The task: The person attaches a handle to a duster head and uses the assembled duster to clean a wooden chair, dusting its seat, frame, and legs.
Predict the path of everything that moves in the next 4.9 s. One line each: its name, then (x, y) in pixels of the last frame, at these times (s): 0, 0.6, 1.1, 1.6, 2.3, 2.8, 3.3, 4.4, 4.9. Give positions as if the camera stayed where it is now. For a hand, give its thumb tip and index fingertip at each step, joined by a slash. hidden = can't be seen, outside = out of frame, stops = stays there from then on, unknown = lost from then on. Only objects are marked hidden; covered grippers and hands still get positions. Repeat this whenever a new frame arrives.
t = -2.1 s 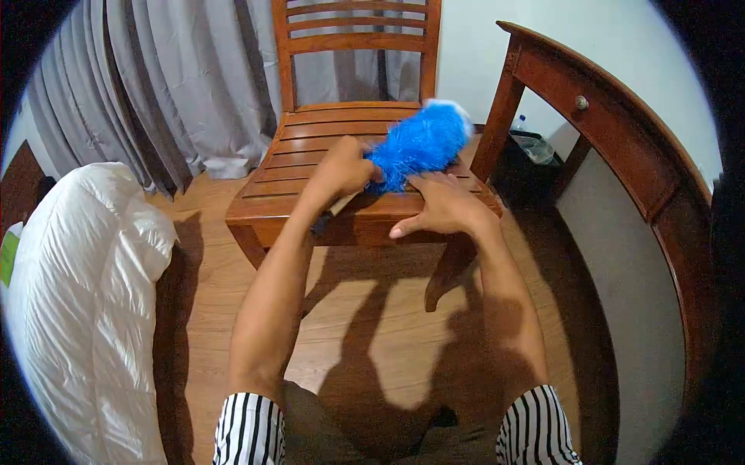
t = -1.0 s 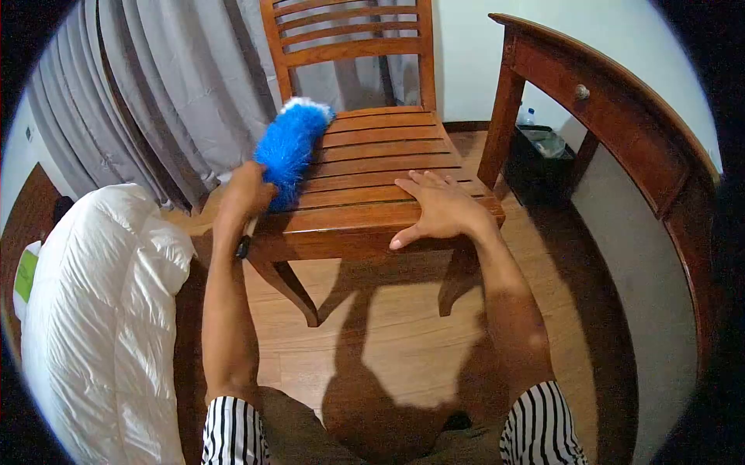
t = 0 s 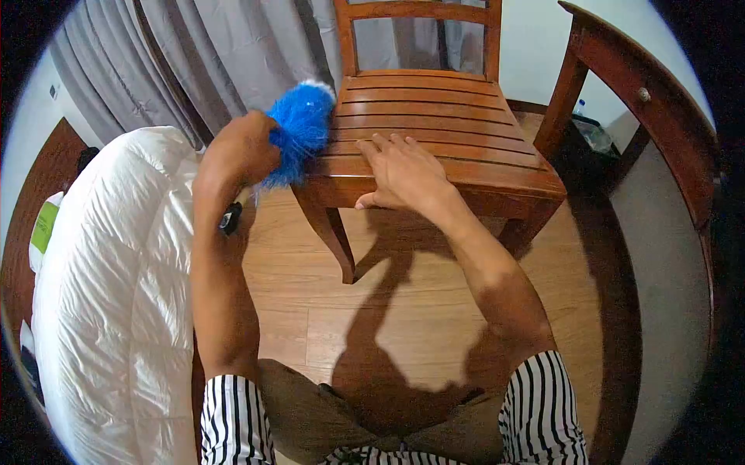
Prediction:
blue fluffy duster with wooden handle: (291, 139) (361, 139) (345, 115) (347, 123) (333, 125) (356, 143) (357, 133) (350, 98) (316, 91)
left hand: (267, 153)/(274, 136) (319, 172)/(323, 143) (323, 137)/(328, 109) (339, 158)/(327, 132) (295, 148)/(333, 129) (318, 181)/(352, 160) (360, 176)/(378, 144) (352, 90)/(333, 99) (300, 47)/(291, 67)
right hand: (363, 207)/(368, 140) (375, 194)/(381, 166) (361, 204)/(369, 145) (363, 203)/(368, 144) (363, 202)/(367, 143) (377, 188)/(377, 158) (374, 192)/(379, 166) (365, 201)/(370, 142) (363, 200)/(369, 141)

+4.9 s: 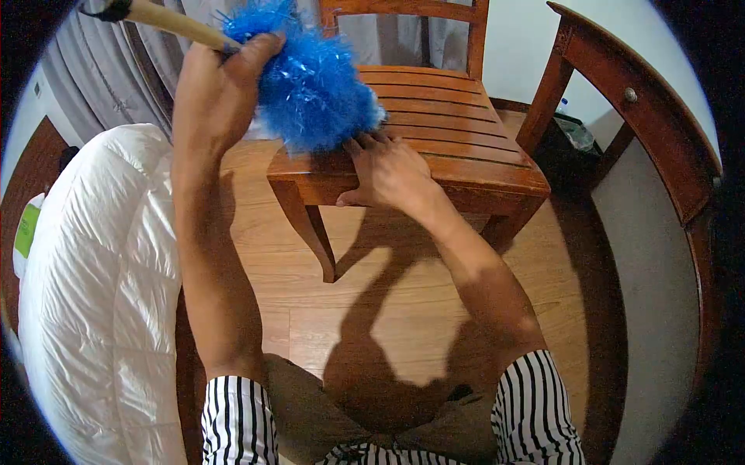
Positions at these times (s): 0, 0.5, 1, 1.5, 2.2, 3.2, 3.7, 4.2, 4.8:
blue fluffy duster with wooden handle: (297, 79) (358, 97) (395, 102) (358, 91) (366, 99) (357, 94) (283, 84) (242, 122) (275, 130)
left hand: (281, 30)/(271, 53) (345, 93)/(327, 101) (371, 92)/(362, 97) (344, 85)/(336, 76) (368, 102)/(350, 93) (349, 82)/(331, 88) (270, 52)/(235, 72) (247, 23)/(239, 53) (243, 27)/(241, 7)
right hand: (346, 198)/(352, 135) (347, 203)/(355, 146) (372, 200)/(395, 148) (377, 198)/(399, 132) (374, 198)/(397, 132) (376, 194)/(399, 130) (378, 195)/(400, 130) (381, 195)/(401, 131) (383, 190)/(400, 131)

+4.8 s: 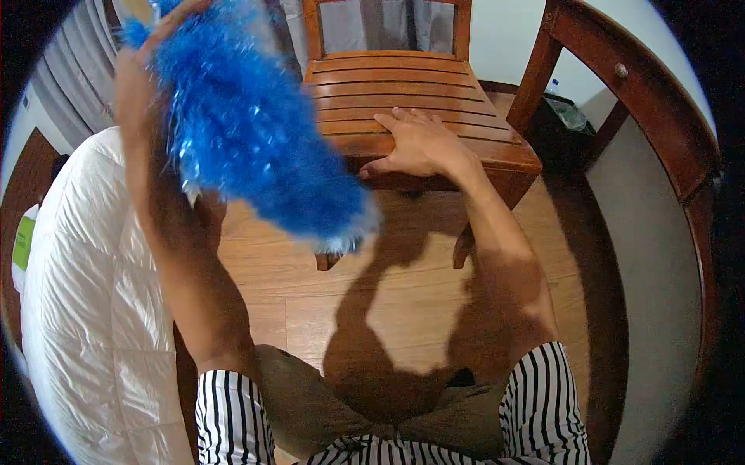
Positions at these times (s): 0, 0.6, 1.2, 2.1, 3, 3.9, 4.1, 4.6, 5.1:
blue fluffy duster with wooden handle: (244, 122) (306, 125) (271, 129) (276, 135) (288, 133) (278, 125) (277, 129) (272, 127) (305, 135)
left hand: (203, 22)/(204, 2) (254, 26)/(244, 37) (271, 29)/(233, 60) (274, 42)/(263, 38) (267, 4)/(263, 37) outside/(256, 28) outside/(276, 30) (257, 20)/(251, 28) (280, 30)/(266, 47)
right hand: (366, 175)/(383, 113) (370, 163)/(380, 113) (364, 177)/(379, 114) (362, 178)/(381, 117) (361, 176)/(383, 115) (360, 176)/(379, 114) (358, 176)/(380, 112) (358, 177)/(376, 113) (373, 160)/(372, 132)

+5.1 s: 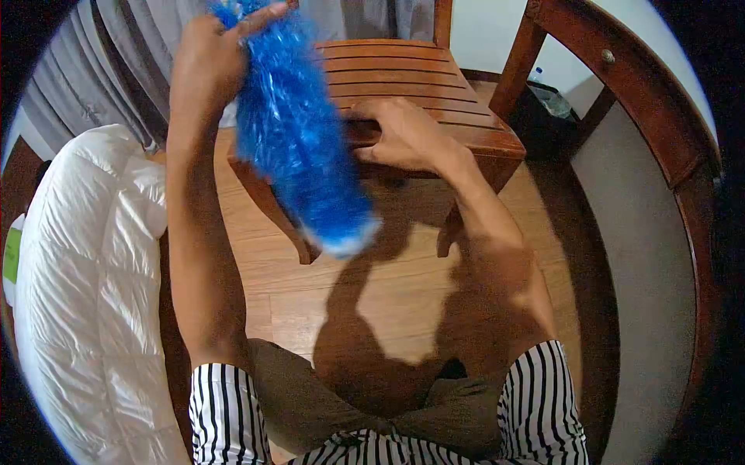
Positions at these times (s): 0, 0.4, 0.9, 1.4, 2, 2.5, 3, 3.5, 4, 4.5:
blue fluffy duster with wooden handle: (293, 122) (380, 131) (468, 115) (535, 100) (477, 121) (437, 109) (457, 119) (468, 120) (510, 108) (462, 117)
left hand: (271, 18)/(255, 35) outside/(348, 19) (396, 73)/(371, 35) (364, 120)/(343, 100) (376, 113)/(360, 106) (376, 112)/(358, 111) stops
right hand: (359, 147)/(357, 120) (401, 143)/(391, 129) (502, 73)/(498, 61) (567, 85)/(562, 74) (508, 58)/(506, 43) (492, 47)/(480, 30) (480, 69)/(474, 64) (490, 59)/(490, 54) (523, 58)/(521, 46) (498, 50)/(487, 38)

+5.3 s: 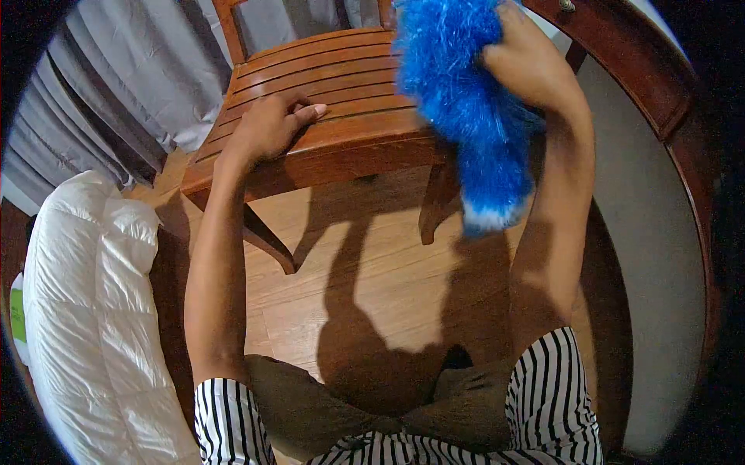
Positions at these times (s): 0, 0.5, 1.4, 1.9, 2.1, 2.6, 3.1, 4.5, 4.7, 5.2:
blue fluffy duster with wooden handle: (466, 93) (459, 85) (479, 71) (469, 103) (429, 111) (437, 166) (455, 193) (435, 210) (436, 167) (431, 177)
left hand: (322, 108)/(307, 107) (324, 105)/(307, 107) (324, 106)/(307, 109) (328, 101)/(313, 98) (308, 23)/(334, 28) (445, 122)/(434, 117) (463, 175)/(454, 171) (450, 184)/(439, 175) (437, 149)/(422, 142) (439, 148)/(423, 142)
right hand: (466, 40)/(451, 26) (479, 20)/(455, 0) (480, 28)/(473, 4) (479, 45)/(467, 4) (456, 83)/(441, 61) (467, 107)/(459, 88) (425, 106)/(441, 122) (416, 101)/(453, 133) (417, 98)/(451, 118) (402, 100)/(419, 92)

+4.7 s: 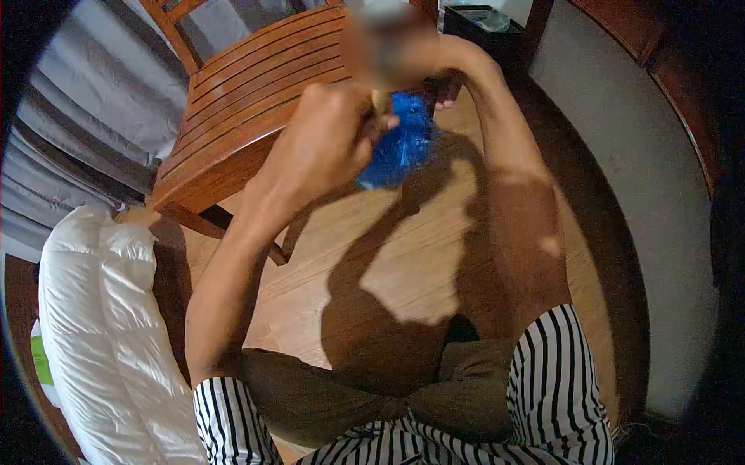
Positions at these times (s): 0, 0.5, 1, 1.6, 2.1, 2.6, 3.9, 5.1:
blue fluffy duster with wooden handle: (393, 139) (388, 151) (396, 127) (369, 130) (258, 172) (190, 200) (199, 268) (192, 313)
left hand: (391, 120)/(375, 116) (391, 119)/(374, 115) (375, 73)/(365, 79) (348, 71)/(339, 77) (257, 71)/(235, 89) (150, 131)/(142, 131) (162, 216)/(152, 206) (153, 281)/(154, 273)
right hand: (369, 71)/(414, 86) (356, 76)/(378, 66) (367, 65)/(382, 60) (371, 78)/(393, 64) (325, 120)/(331, 71) (241, 158)/(227, 109) (254, 223)/(230, 162) (261, 215)/(230, 170)

